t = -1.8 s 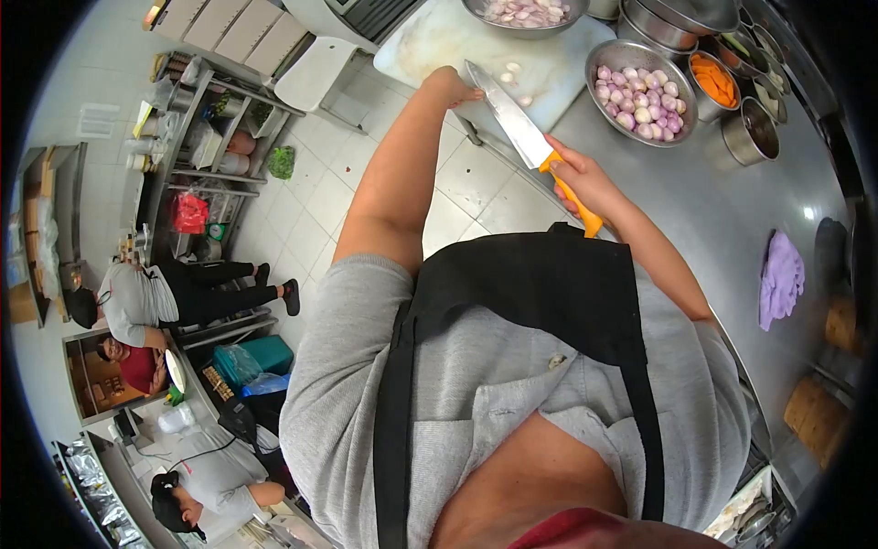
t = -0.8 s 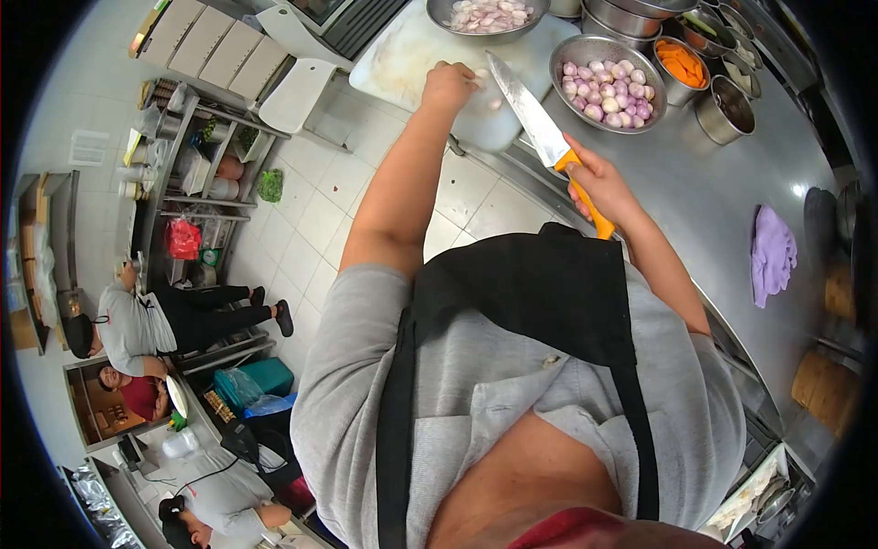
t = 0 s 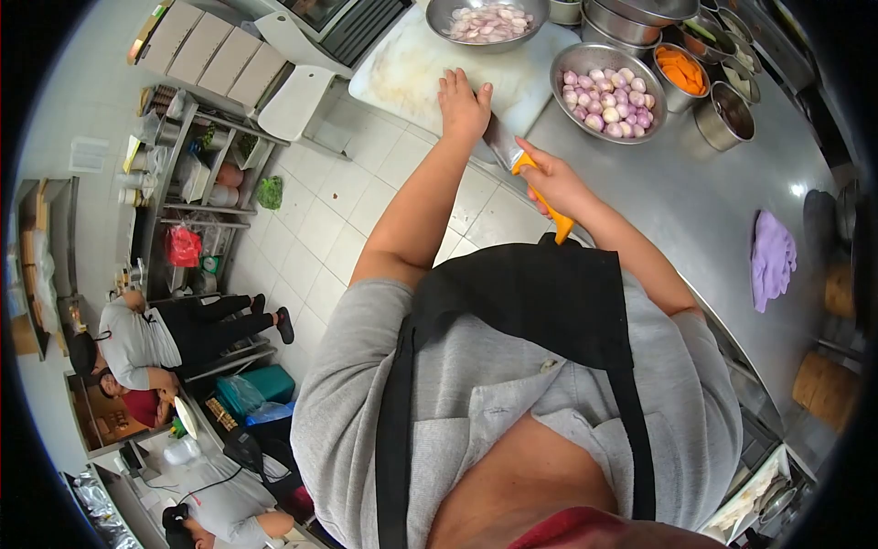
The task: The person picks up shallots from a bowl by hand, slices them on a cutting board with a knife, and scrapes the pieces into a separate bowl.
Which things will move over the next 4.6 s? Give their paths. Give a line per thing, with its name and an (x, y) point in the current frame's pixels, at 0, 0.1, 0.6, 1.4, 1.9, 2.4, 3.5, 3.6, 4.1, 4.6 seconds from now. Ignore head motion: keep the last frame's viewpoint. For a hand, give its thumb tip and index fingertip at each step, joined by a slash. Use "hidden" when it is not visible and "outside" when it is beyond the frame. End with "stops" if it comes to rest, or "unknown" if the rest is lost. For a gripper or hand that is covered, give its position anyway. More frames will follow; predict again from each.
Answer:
chef's knife with yellow handle: (509, 151) (497, 152) (536, 79) (579, 47) (657, 94) (720, 126) (711, 133) (713, 135) (710, 136) (547, 137)
sliced shallot pieces: (478, 62) (477, 57) (472, 27) hidden hidden hidden hidden hidden hidden hidden
peeled purple shallot: hidden hidden hidden hidden hidden hidden hidden hidden (599, 50) (468, 88)
left hand: (490, 84)/(458, 69) (479, 82)/(453, 68) outside (516, 23)/(543, 5) outside outside (608, 79)/(611, 81) (604, 81)/(610, 81) (594, 49)/(600, 34) (468, 85)/(463, 76)
right hand: (524, 165)/(518, 138) (515, 166)/(507, 139) (558, 99)/(545, 64) (596, 93)/(579, 56) (673, 164)/(677, 118) (721, 180)/(730, 136) (719, 177)/(721, 142) (719, 179)/(721, 147) (720, 183)/(718, 147) (574, 169)/(569, 143)

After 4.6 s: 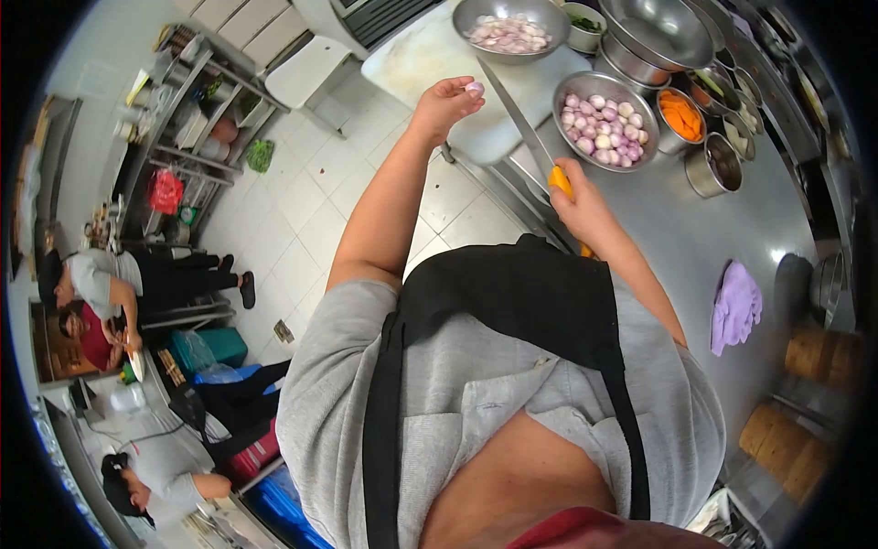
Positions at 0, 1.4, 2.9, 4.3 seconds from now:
chef's knife with yellow handle: (538, 148) (504, 141) stops
peeled purple shallot: (475, 89) (462, 102) stops
left hand: (476, 87)/(472, 77) (466, 95)/(458, 98) stops
right hand: (557, 182)/(557, 158) (526, 169)/(514, 135) stops

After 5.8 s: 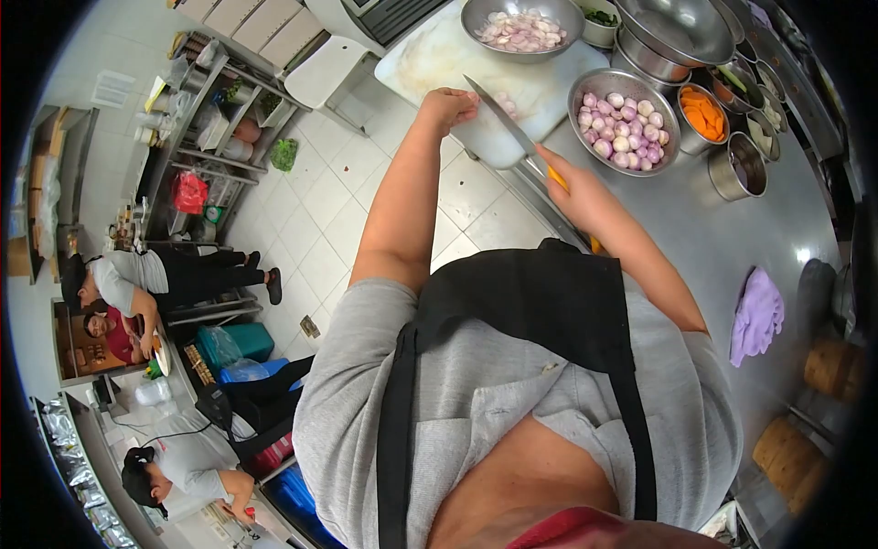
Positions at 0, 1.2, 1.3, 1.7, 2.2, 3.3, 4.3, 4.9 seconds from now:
chef's knife with yellow handle: (530, 150) (531, 153) (530, 151) (524, 147) (524, 150) (528, 153) (510, 134) (535, 146)
right hand: (552, 179)/(541, 145) (555, 193)/(545, 154) (554, 190)/(544, 152) (542, 174)/(531, 138) (546, 183)/(537, 147) (551, 184)/(541, 148) (532, 165)/(519, 128) (548, 168)/(540, 138)

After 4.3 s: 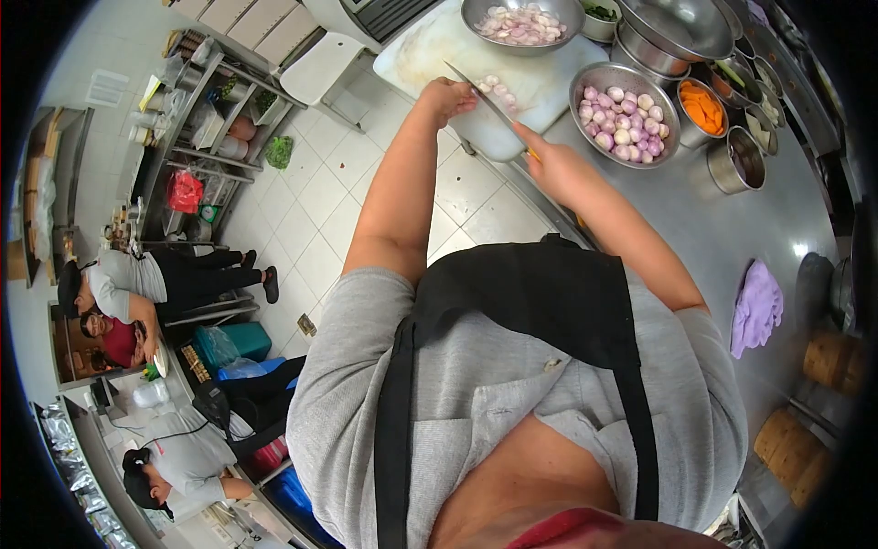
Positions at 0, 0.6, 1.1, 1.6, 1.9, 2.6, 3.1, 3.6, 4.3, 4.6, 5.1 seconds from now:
chef's knife with yellow handle: (512, 126) (537, 138) (534, 154) (536, 156) (526, 150) (511, 142) (526, 138) (529, 152) (509, 144) (528, 151) (526, 153)
left hand: (471, 84)/(467, 84) (467, 87)/(464, 86) (470, 102)/(464, 94) (473, 106)/(448, 95) (474, 108)/(445, 97) (450, 81)/(438, 94) (451, 87)/(433, 93) (472, 103)/(442, 98) stops
right hand: (534, 157)/(520, 120) (551, 160)/(541, 130) (557, 163)/(545, 145) (559, 163)/(547, 145) (545, 154)/(535, 134) (525, 148)/(515, 127) (543, 142)/(536, 123) (545, 159)/(538, 140) (523, 150)/(517, 130) (545, 162)/(538, 140) (543, 160)/(536, 140)

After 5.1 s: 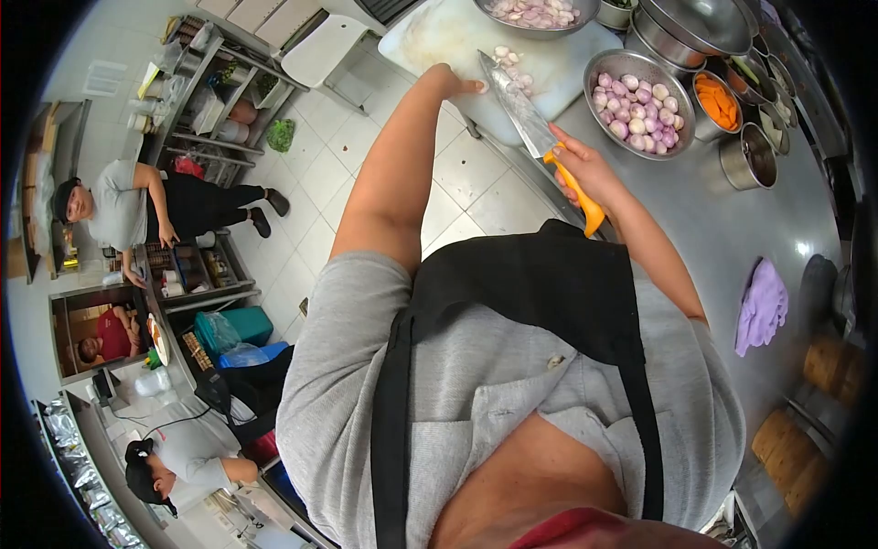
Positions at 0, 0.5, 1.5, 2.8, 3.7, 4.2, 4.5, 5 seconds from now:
chef's knife with yellow handle: (539, 139) (528, 138) (526, 133) (558, 130) (580, 117) (570, 122) (572, 127) (588, 151)
left hand: (487, 89)/(452, 81) (487, 90)/(453, 81) (486, 87)/(452, 81) (475, 74)/(467, 67) (509, 62)/(502, 41) (517, 75)/(490, 31) (526, 84)/(534, 55) (473, 47)/(474, 43)
right hand: (556, 147)/(550, 126) (545, 145)/(539, 125) (543, 143)/(536, 120) (572, 148)/(566, 112) (610, 183)/(605, 146) (602, 175)/(588, 140) (598, 177)/(586, 141) (604, 183)/(604, 151)

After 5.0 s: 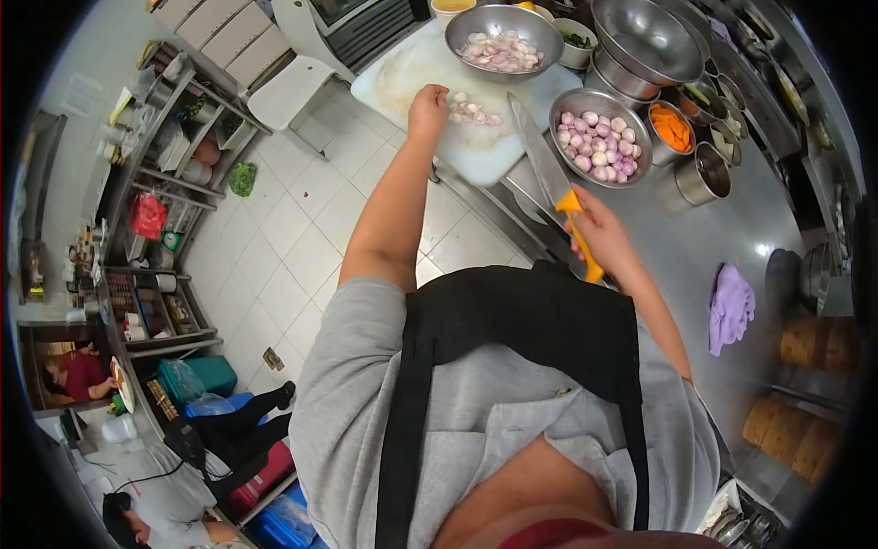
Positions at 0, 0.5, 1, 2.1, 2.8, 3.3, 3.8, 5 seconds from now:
chef's knife with yellow handle: (556, 185) (489, 161) (495, 142) (702, 172) (594, 175) (539, 184) (539, 185) (524, 172)
peeled purple shallot: hidden hidden hidden hidden (494, 99) (447, 118) (459, 126) (461, 124)
left hand: (444, 91)/(445, 86) (477, 94)/(459, 79) (457, 62)/(450, 52) (595, 119)/(608, 118) (495, 99)/(492, 85) (461, 118)/(447, 104) (466, 124)/(453, 116) (464, 124)/(450, 116)
right hand: (573, 213)/(570, 184) (507, 186)/(503, 156) (515, 171)/(508, 135) (708, 216)/(718, 177) (604, 211)/(597, 187) (556, 213)/(551, 181) (559, 218)/(553, 184) (554, 216)/(540, 179)

